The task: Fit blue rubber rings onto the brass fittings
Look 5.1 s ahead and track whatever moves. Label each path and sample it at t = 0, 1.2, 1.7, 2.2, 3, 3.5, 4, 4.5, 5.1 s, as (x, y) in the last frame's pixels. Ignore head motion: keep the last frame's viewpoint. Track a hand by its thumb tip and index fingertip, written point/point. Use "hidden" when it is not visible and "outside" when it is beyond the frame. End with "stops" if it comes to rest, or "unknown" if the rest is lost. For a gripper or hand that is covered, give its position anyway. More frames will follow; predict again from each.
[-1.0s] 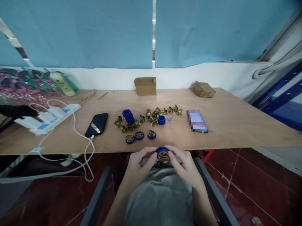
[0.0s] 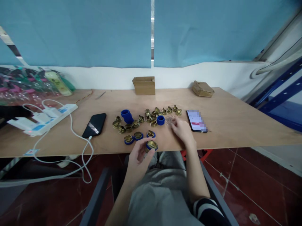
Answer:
brass fitting with blue ring: (151, 146) (155, 150) (155, 150) (157, 151) (161, 159) (162, 159) (162, 163) (162, 161) (158, 154)
small wire clip: hidden (164, 135) (165, 136) (169, 144) (165, 152) hidden hidden hidden hidden
left hand: (153, 148)/(151, 140) (157, 153)/(157, 145) (157, 153)/(156, 144) (160, 158)/(156, 145) (162, 164)/(162, 154) (161, 163)/(163, 155) (161, 165)/(165, 158) (159, 166)/(167, 150) (157, 162)/(156, 157)
right hand: (172, 124)/(171, 122) (164, 135)/(167, 136) (165, 136)/(168, 137) (168, 141)/(171, 148) (169, 152)/(169, 159) (166, 156)/(168, 159) (163, 164)/(167, 164) (161, 167)/(164, 169) (160, 161)/(158, 165)

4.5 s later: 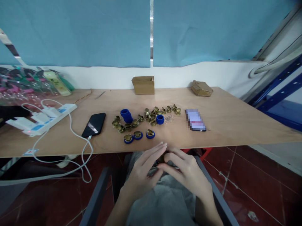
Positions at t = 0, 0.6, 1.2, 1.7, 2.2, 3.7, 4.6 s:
brass fitting with blue ring: (162, 159) (158, 152) (159, 154) (162, 155) (163, 159) (163, 128) (162, 129)
blue rubber ring: (125, 112) (125, 112) (125, 112) (125, 112) (125, 112) (124, 111) (153, 116)
left hand: (158, 164)/(166, 149) (157, 160)/(156, 156) (157, 161)/(158, 158) (165, 163)/(161, 151) (166, 161)/(167, 150) (129, 114)/(127, 109) (157, 117)/(155, 114)
right hand: (161, 165)/(164, 167) (160, 159)/(158, 163) (164, 160)/(158, 163) (158, 161)/(165, 153) (163, 153)/(165, 149) (168, 125)/(165, 126) (167, 127)/(166, 130)

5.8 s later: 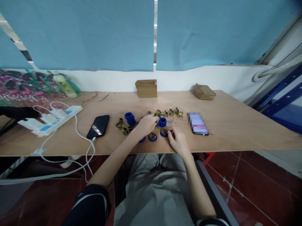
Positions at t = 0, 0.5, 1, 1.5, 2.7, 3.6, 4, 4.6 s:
blue rubber ring: (157, 124) (155, 118) (157, 153) (159, 153) (161, 149) (159, 150) (163, 149) (161, 147)
brass fitting: hidden (152, 112) (155, 154) hidden (158, 150) (159, 153) (163, 152) (161, 147)
left hand: (155, 122)/(158, 123) (151, 115)/(156, 115) (151, 155)/(158, 153) (152, 155)/(158, 154) (155, 151)/(157, 145) (153, 150)/(157, 151) (158, 150)/(161, 150) (158, 150)/(158, 144)
right hand: (169, 131)/(167, 134) (171, 129)/(170, 131) (160, 155)/(156, 145) (161, 158)/(155, 145) (164, 150)/(158, 142) (164, 152)/(157, 150) (168, 147)/(160, 149) (166, 149)/(162, 145)

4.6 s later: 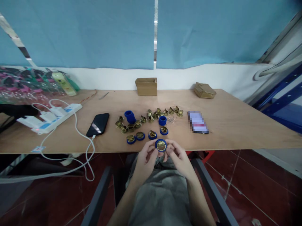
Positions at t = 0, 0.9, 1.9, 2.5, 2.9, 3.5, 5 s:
blue rubber ring: (161, 145) (162, 145) (156, 145) (158, 146) (159, 147) (160, 148) (161, 152)
small wire clip: hidden hidden hidden hidden hidden (172, 120) (167, 150)
left hand: (158, 148)/(158, 142) (158, 149)/(160, 141) (160, 150)/(153, 141) (162, 151)/(155, 142) (163, 153)/(157, 143) (163, 153)/(157, 144) (163, 156)/(160, 147)
right hand: (166, 147)/(162, 143) (167, 146)/(163, 144) (177, 136)/(173, 135) (171, 125)/(172, 119) (171, 121)/(171, 119) (172, 118)/(173, 119) (169, 145)/(167, 149)

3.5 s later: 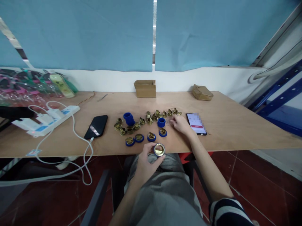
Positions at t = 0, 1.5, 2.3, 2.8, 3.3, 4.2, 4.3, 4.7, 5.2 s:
blue rubber ring: (159, 150) (160, 154) (161, 155) (159, 153) (158, 154) (158, 155) stops
brass fitting: (159, 149) (161, 153) (160, 155) (159, 154) (159, 154) (159, 155) stops
small wire clip: (171, 122) (166, 152) (164, 153) (163, 153) hidden hidden hidden hidden hidden
left hand: (162, 155)/(156, 146) (162, 158)/(159, 149) (160, 158)/(159, 150) (158, 157)/(158, 149) (156, 156)/(159, 146) (157, 158)/(158, 150) (157, 158)/(158, 151) (159, 158)/(160, 147) (163, 161)/(163, 148)
right hand: (171, 120)/(172, 121) (168, 147)/(166, 150) (166, 149)/(165, 153) (166, 153)/(165, 158) (163, 157)/(162, 161) (163, 157)/(164, 161) (162, 157)/(163, 162) (164, 156)/(164, 160) (161, 160)/(164, 162)

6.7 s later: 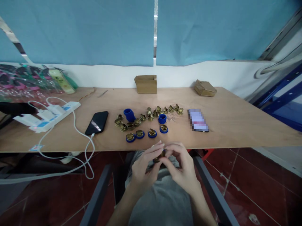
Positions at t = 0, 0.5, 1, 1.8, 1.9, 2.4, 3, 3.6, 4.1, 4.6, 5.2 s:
blue rubber ring: (163, 154) (163, 157) (167, 139) stops
brass fitting: (162, 154) (163, 157) (167, 137) stops
blue rubber ring: (128, 111) (128, 111) (128, 111) (127, 109) (129, 107) (142, 114) (139, 118) (139, 117) (139, 116) (142, 114) (144, 116)
left hand: (160, 158)/(162, 151) (163, 159)/(167, 151) (168, 141)/(170, 131) (130, 109)/(128, 107) (132, 109)/(130, 105) (145, 115)/(144, 110) (135, 115)/(140, 116) (136, 115)/(139, 116) (136, 113)/(140, 115) (143, 112)/(143, 110) (146, 116)/(146, 112)
right hand: (163, 157)/(164, 150) (167, 153)/(168, 147) (177, 141)/(175, 141) (170, 119)/(170, 122) (169, 118)/(168, 120) (162, 106)/(161, 109) stops

